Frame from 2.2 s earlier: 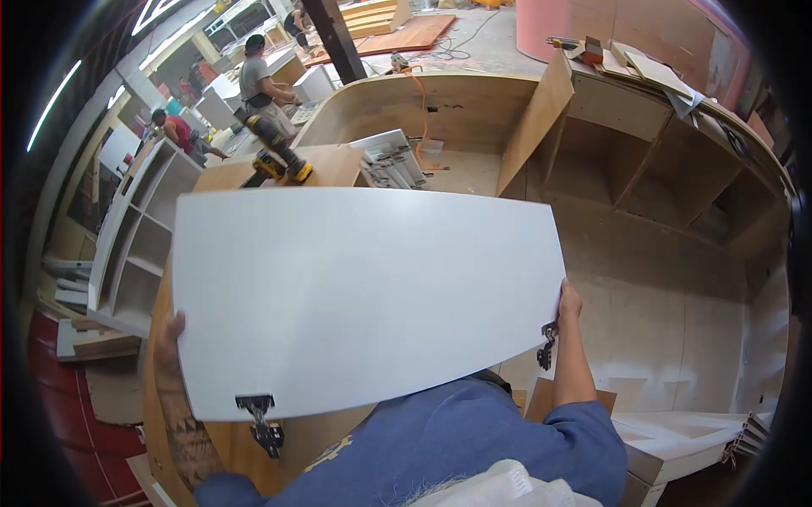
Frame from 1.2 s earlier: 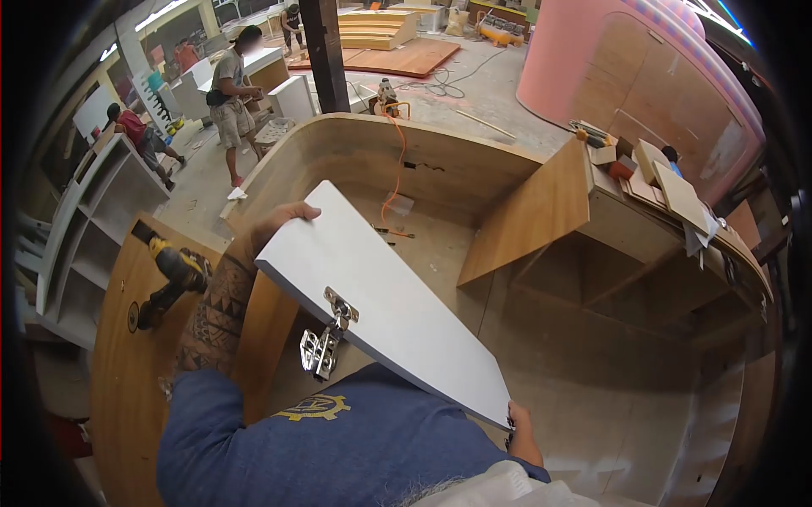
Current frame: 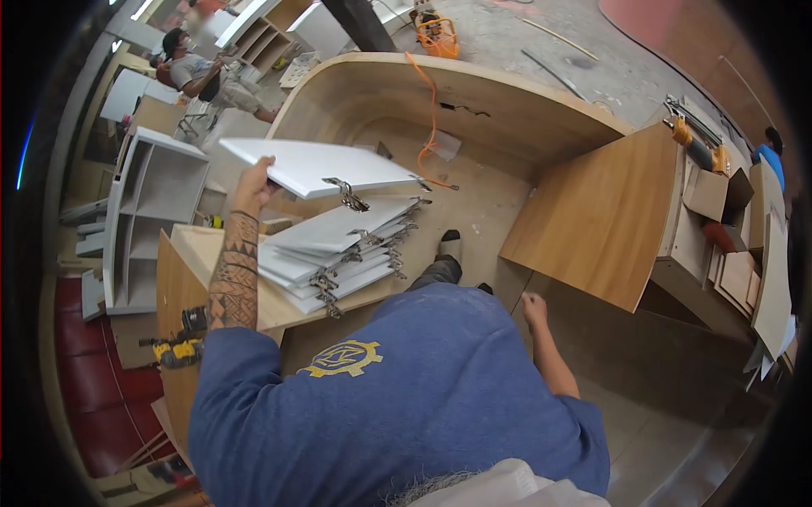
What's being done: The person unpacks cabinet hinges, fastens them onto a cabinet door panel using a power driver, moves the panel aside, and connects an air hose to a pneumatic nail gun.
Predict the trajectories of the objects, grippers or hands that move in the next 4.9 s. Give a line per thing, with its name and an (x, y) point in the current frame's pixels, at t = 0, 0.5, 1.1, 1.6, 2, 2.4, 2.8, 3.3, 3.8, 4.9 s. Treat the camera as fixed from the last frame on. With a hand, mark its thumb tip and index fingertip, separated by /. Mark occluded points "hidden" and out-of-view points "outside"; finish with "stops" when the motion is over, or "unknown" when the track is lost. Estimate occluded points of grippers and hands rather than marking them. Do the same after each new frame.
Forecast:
white cabinet door panel with hinges: (327, 165) (340, 167) (344, 166) (341, 172) (385, 116) stops
orange coiled air hose: (434, 108) (434, 108) (434, 108) (434, 108) (434, 108) (434, 108) (430, 83) (462, 54) (463, 56) (532, 99)
left hand: (272, 156)/(275, 157) (300, 182)/(308, 183) (305, 202)/(310, 210) (307, 193)/(309, 205) (408, 121)/(402, 124) (430, 73)/(418, 80) (430, 70)/(433, 74) outside (415, 52)/(436, 61) (342, 42)/(343, 44)
right hand: (522, 293)/(525, 296) (532, 271)/(527, 280) (525, 150)/(528, 160) (558, 157)/(558, 163) (554, 159)/(551, 166) (534, 167)/(538, 179) (515, 166)/(519, 179) (460, 58)/(455, 75) (428, 9)/(412, 25) (590, 107)/(572, 104)

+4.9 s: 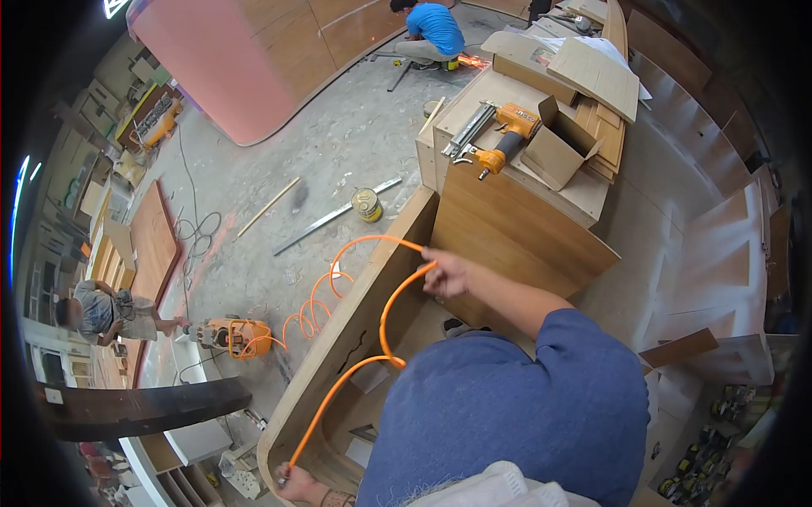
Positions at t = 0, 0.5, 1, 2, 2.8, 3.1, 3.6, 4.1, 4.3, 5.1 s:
orange coiled air hose: (362, 285) (318, 357) (319, 367) (319, 368) (296, 356) (290, 364) (280, 377) (289, 368) (301, 353) (363, 270)
orange pneumatic nail gun: (497, 137) (497, 137) (492, 134) (492, 129) (269, 240) (245, 264) (171, 328) (231, 295) (290, 260) (489, 127)
left hand: (271, 468)/(275, 467) (323, 381)/(296, 371) (360, 358)/(360, 351) (347, 358)/(352, 351) (301, 346)/(310, 337) (293, 360)/(302, 346) (251, 407)/(282, 390) (281, 381)/(309, 365) (321, 358)/(334, 339) (388, 396)/(387, 399)
right hand: (425, 249)/(420, 269) (498, 163)/(502, 164) (492, 136)/(522, 131) (491, 124)/(493, 127) (269, 224)/(255, 219) (242, 258)/(229, 244) (169, 355)/(154, 326) (223, 323)/(213, 306) (279, 266)/(284, 267) (488, 112)/(491, 120)

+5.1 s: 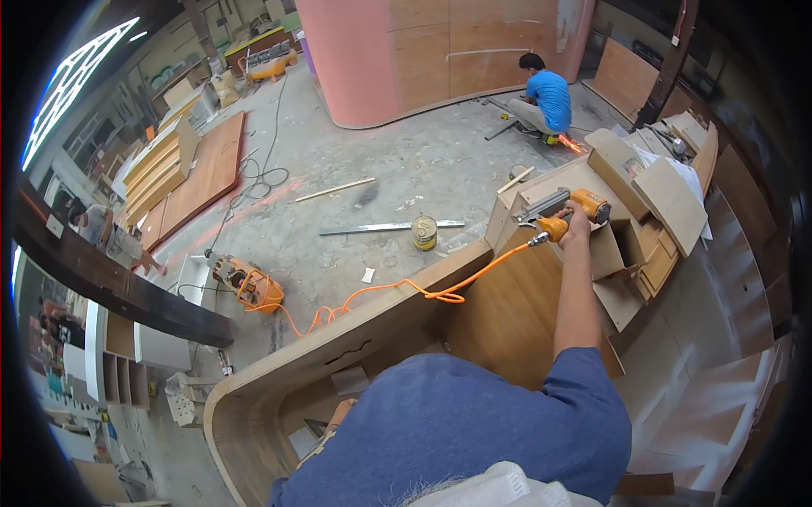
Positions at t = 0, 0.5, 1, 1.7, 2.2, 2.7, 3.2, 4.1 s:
orange coiled air hose: (400, 286) (400, 281) (403, 280) (420, 274) (420, 274) (421, 274) (421, 273) (428, 268)
left hand: (364, 404)/(361, 406) (370, 413)/(368, 420) (376, 407)/(376, 412) (389, 402)/(389, 405) (387, 398)/(384, 401) (384, 401)/(385, 402) (381, 398)/(382, 403) (375, 405)/(370, 408)

